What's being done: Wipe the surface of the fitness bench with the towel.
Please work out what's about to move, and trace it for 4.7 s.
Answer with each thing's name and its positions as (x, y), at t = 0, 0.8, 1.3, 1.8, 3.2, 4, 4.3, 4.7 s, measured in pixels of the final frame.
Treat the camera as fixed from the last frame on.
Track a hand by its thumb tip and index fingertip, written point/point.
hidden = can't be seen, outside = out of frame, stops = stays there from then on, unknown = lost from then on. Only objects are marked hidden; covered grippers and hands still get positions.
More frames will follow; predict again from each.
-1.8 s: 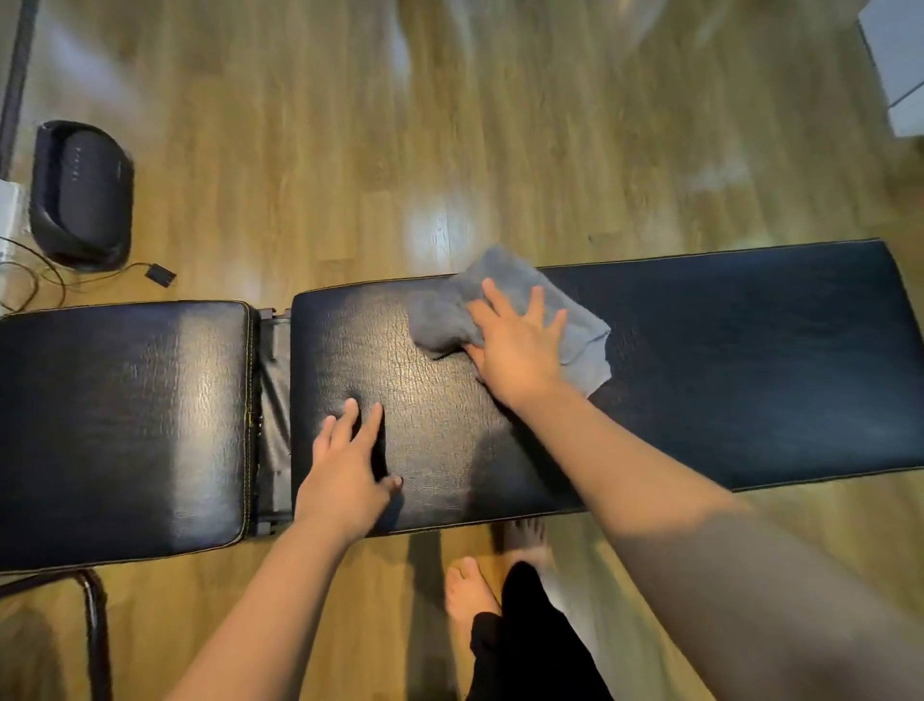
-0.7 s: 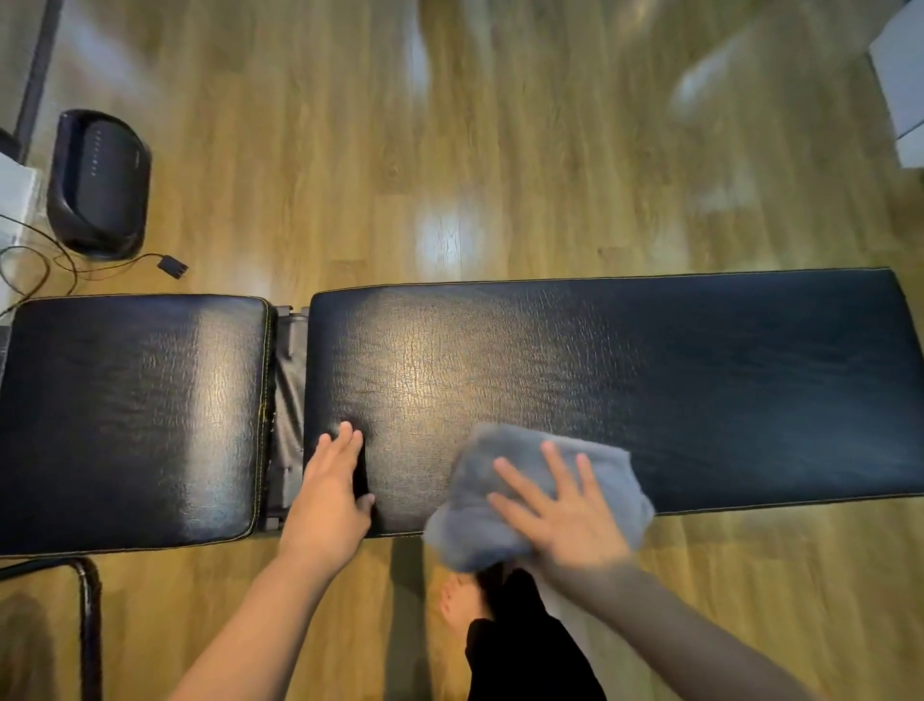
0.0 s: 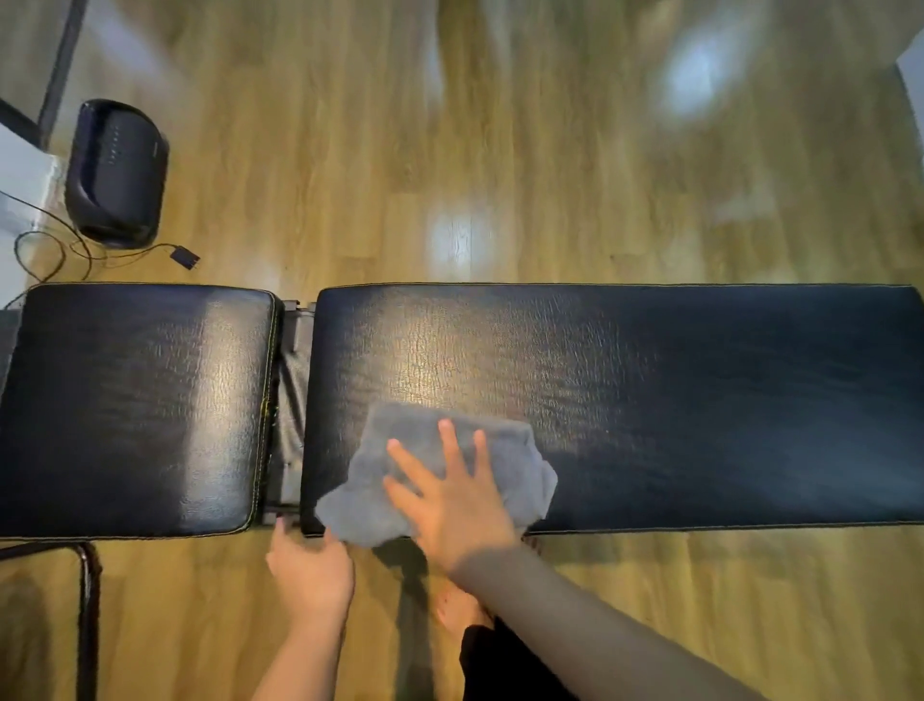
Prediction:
gray towel: (437, 470) (417, 476) (368, 365) (330, 462) (414, 412) (375, 412) (445, 480) (491, 341)
left hand: (335, 525)/(303, 514) (260, 541)/(322, 506) (256, 538)/(321, 535) (257, 544)/(321, 514) (257, 543)/(318, 536) (272, 538)/(321, 531) (278, 538)/(323, 526) (339, 528)/(334, 520)
right hand: (425, 525)/(402, 491) (407, 519)/(389, 505) (349, 400)/(324, 374) (335, 400)/(329, 412) (395, 445)/(407, 418) (287, 449)/(318, 361) (412, 518)/(385, 462) (439, 321)/(454, 278)

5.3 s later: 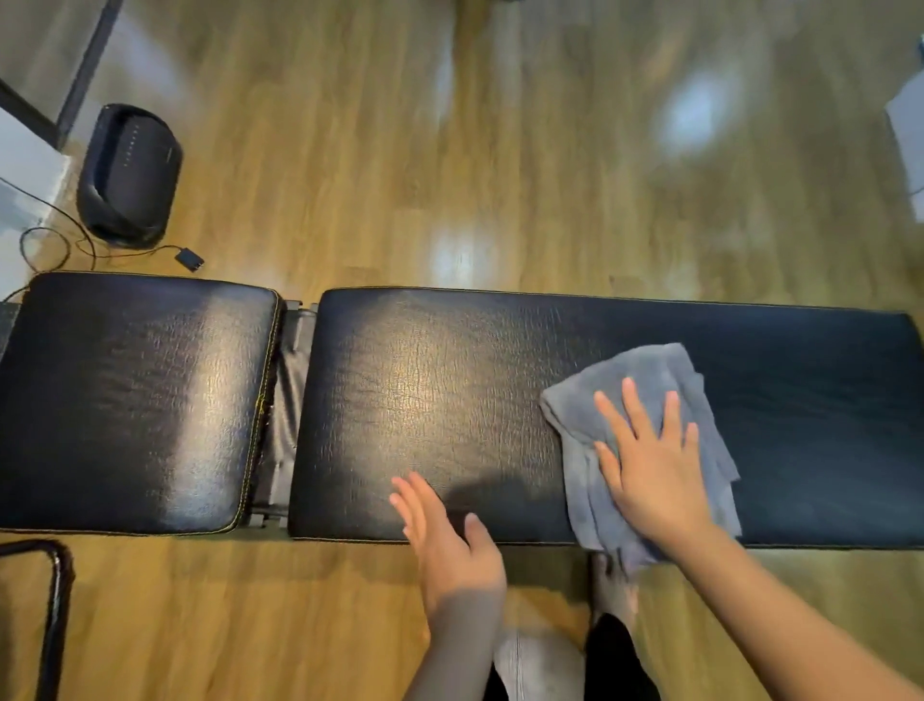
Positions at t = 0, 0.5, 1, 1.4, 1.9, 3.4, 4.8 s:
gray towel: (642, 445) (571, 432) (729, 381) (684, 468) (772, 361) (908, 405) (904, 472)
left hand: (461, 513)/(403, 472) (503, 519)/(457, 465) (556, 498)/(518, 447) (548, 502)/(517, 455) (698, 515)/(637, 463) (807, 522)/(754, 472) outside/(898, 542)
right hand: (599, 445)/(600, 403) (522, 447)/(516, 399) (687, 358)/(696, 319) (642, 495)/(619, 445) (724, 349)/(725, 309) (892, 420)/(851, 386) outside/(864, 493)

